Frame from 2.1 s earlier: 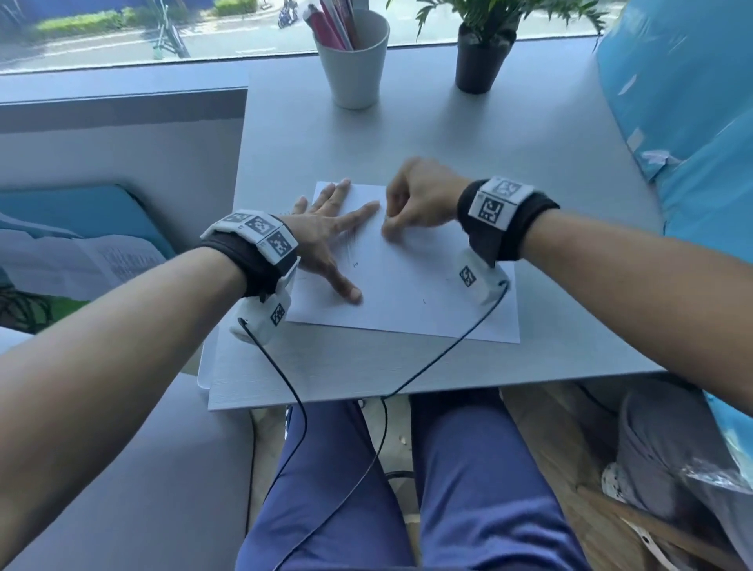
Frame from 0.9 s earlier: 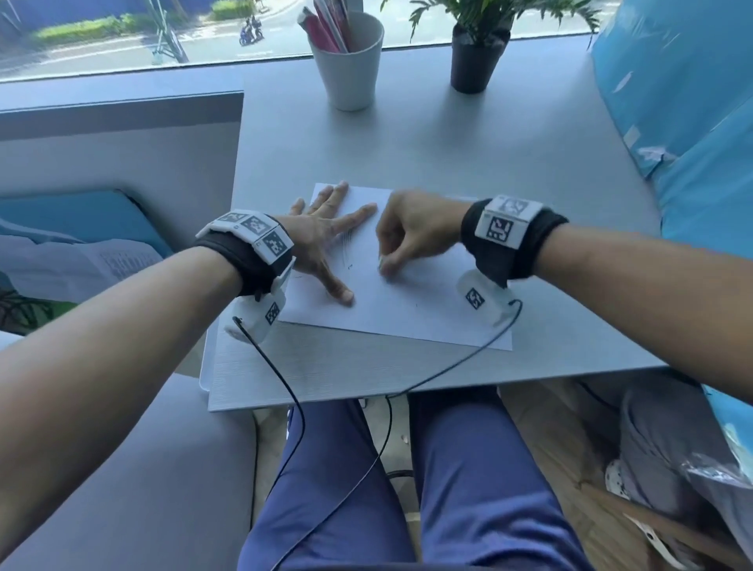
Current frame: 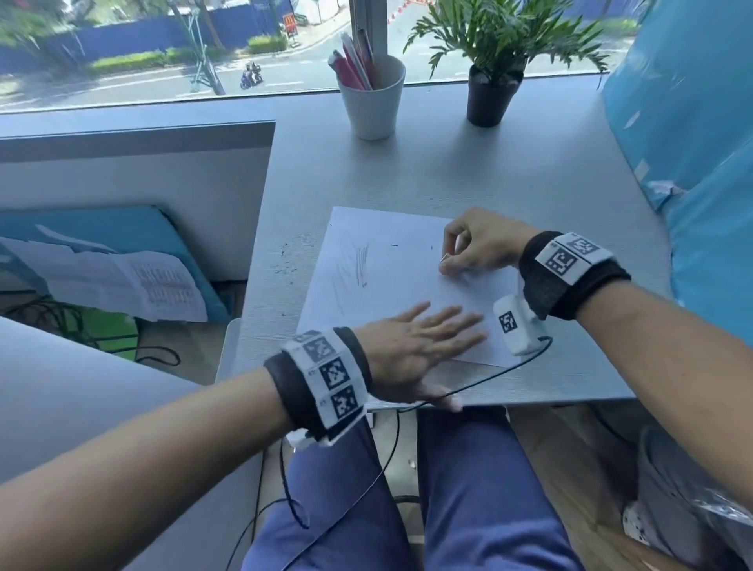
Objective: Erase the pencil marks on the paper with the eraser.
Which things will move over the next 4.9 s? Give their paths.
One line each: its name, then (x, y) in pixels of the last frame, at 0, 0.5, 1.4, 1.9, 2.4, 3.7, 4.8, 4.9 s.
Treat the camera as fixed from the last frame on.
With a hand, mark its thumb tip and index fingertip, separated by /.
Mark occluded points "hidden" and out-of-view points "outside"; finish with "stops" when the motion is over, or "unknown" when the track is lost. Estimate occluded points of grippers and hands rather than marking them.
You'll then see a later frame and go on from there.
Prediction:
small white eraser: (445, 259) (445, 260) (444, 261) (443, 260) (381, 212) (386, 212) hidden hidden
left hand: (457, 401)/(481, 328) (447, 405)/(471, 334) (393, 283)/(393, 235) (398, 288)/(390, 220) (387, 298)/(367, 207) (388, 299)/(370, 209) (397, 263)/(392, 214) (384, 247)/(359, 198)
right hand: (442, 270)/(451, 264) (441, 270)/(451, 263) (439, 271)/(449, 264) (440, 271)/(449, 266) (378, 215)/(382, 214) (382, 217)/(387, 215) (447, 247)/(455, 249) (446, 248)/(455, 249)

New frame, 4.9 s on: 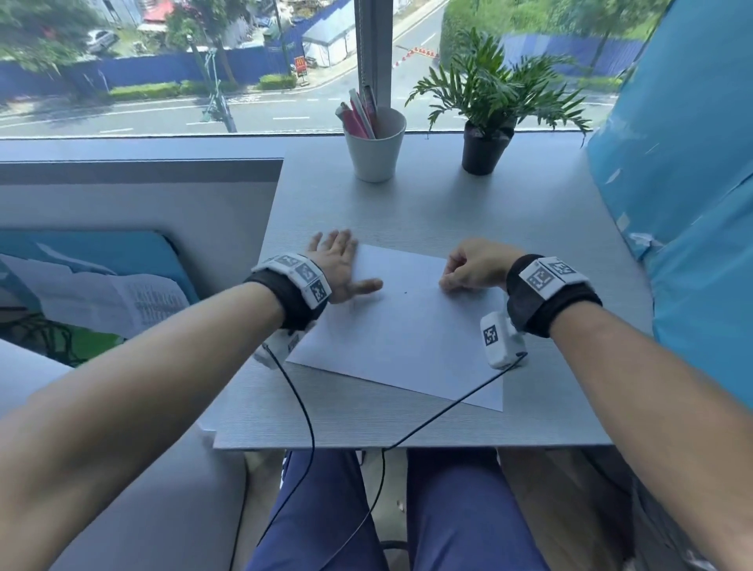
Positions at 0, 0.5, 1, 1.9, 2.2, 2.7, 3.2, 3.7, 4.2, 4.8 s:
small white eraser: hidden hidden hidden (378, 322) (385, 277) (383, 295) (439, 287) (437, 290) (438, 290) (359, 276)
left hand: (380, 284)/(358, 236) (379, 294)/(361, 244) (381, 314)/(378, 260) (371, 361)/(378, 266) (371, 359)/(377, 266) (371, 361)/(377, 267) (403, 363)/(400, 287) (358, 328)/(323, 270) (361, 348)/(354, 262) (355, 354)/(346, 256)
right hand: (440, 287)/(448, 289) (440, 286)/(450, 289) (441, 288)/(448, 290) (382, 320)/(382, 322) (389, 280)/(387, 279) (387, 296)/(385, 298) (438, 292)/(441, 291) (435, 293)/(441, 293) (436, 293)/(442, 293) (360, 277)/(361, 277)

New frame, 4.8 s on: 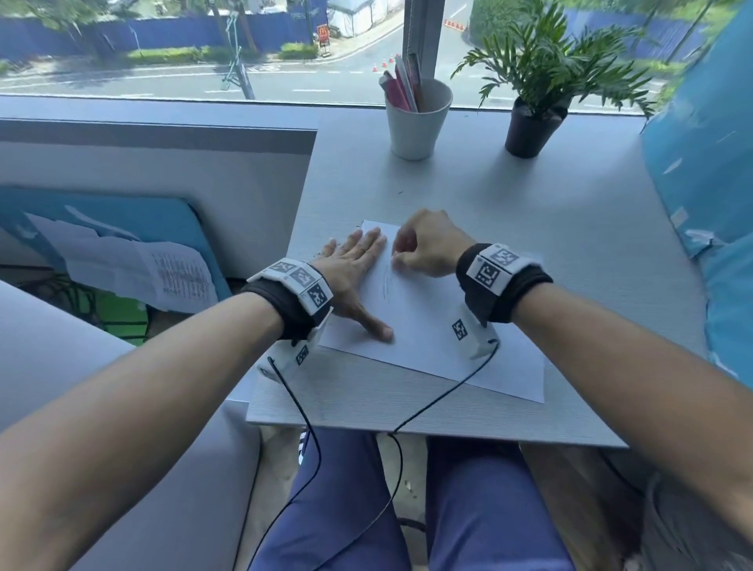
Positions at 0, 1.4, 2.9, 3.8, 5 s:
small white eraser: (395, 258) (405, 263) (395, 241) hidden hidden
right hand: (397, 258)/(397, 259) (409, 266)/(410, 264) (399, 243)/(398, 242) (391, 304)/(394, 303) (386, 252)/(396, 250)

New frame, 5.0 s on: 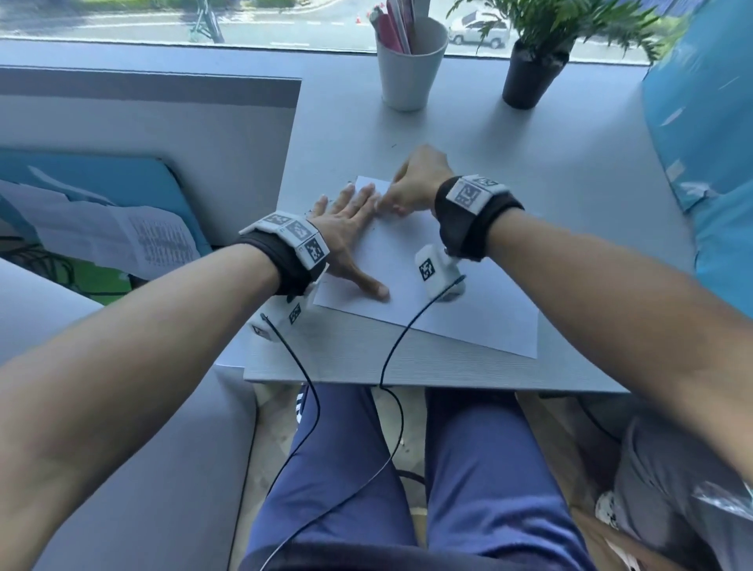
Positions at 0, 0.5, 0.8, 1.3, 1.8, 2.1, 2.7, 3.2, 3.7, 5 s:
white sheet of paper: (434, 264) (434, 264) (434, 264) (434, 264) (434, 264) (434, 264) (437, 261) (434, 261) (434, 261) (419, 203)
left hand: (388, 296)/(379, 193) (388, 297)/(378, 195) (388, 295)/(377, 192) (387, 297)/(375, 192) (387, 296)/(375, 192) (389, 296)/(376, 193) (416, 286)/(403, 203) (413, 283)/(391, 214) (385, 256)/(361, 199) (402, 292)/(418, 224)
right hand: (380, 207)/(390, 205) (386, 244)/(393, 241) (393, 212)/(401, 210) (391, 259)/(400, 255) (392, 245)/(404, 242) (401, 253)/(410, 249) (464, 264)/(475, 261) (462, 265)/(475, 262) (465, 267)/(476, 264) (433, 237)/(437, 231)

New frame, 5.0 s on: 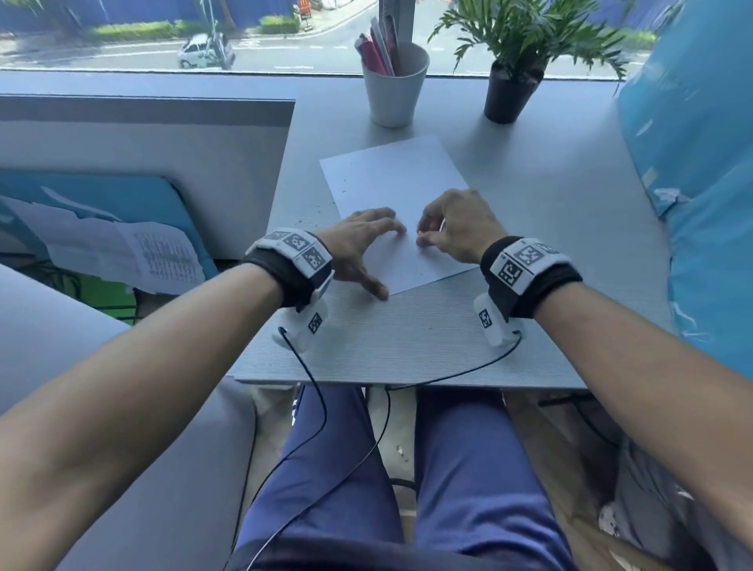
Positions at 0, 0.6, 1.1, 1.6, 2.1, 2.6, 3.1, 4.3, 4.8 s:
left hand: (387, 296)/(403, 233) (384, 305)/(406, 223) (380, 308)/(415, 218) (377, 309)/(422, 219) (377, 308)/(423, 216) (376, 309)/(421, 215) (376, 309)/(422, 215) (374, 310)/(423, 216) (375, 311)/(430, 220)
right hand: (416, 244)/(419, 238) (401, 254)/(407, 254) (416, 233)/(424, 233) (415, 252)/(420, 250) (413, 266)/(419, 264) (411, 275)/(419, 272) (426, 236)/(434, 229) (424, 260)/(431, 252) (435, 245)/(440, 241)

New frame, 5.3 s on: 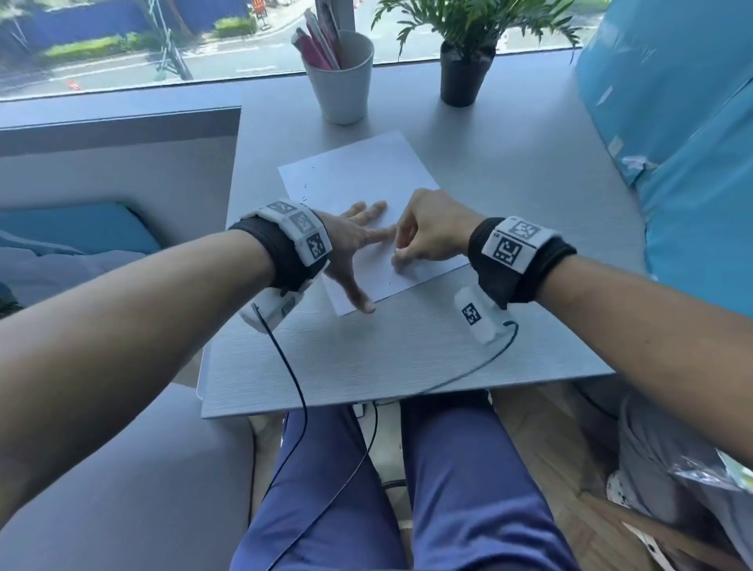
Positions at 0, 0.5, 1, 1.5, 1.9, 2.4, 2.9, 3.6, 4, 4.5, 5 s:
right hand: (395, 261)/(399, 253) (394, 263)/(396, 254) (400, 242)/(401, 239) (384, 268)/(387, 268) (398, 240)/(403, 238) (386, 275)/(388, 275) (400, 246)/(405, 244) (393, 276)/(395, 277) (414, 238)/(416, 239) (400, 273)/(404, 273) (410, 248)/(412, 249)

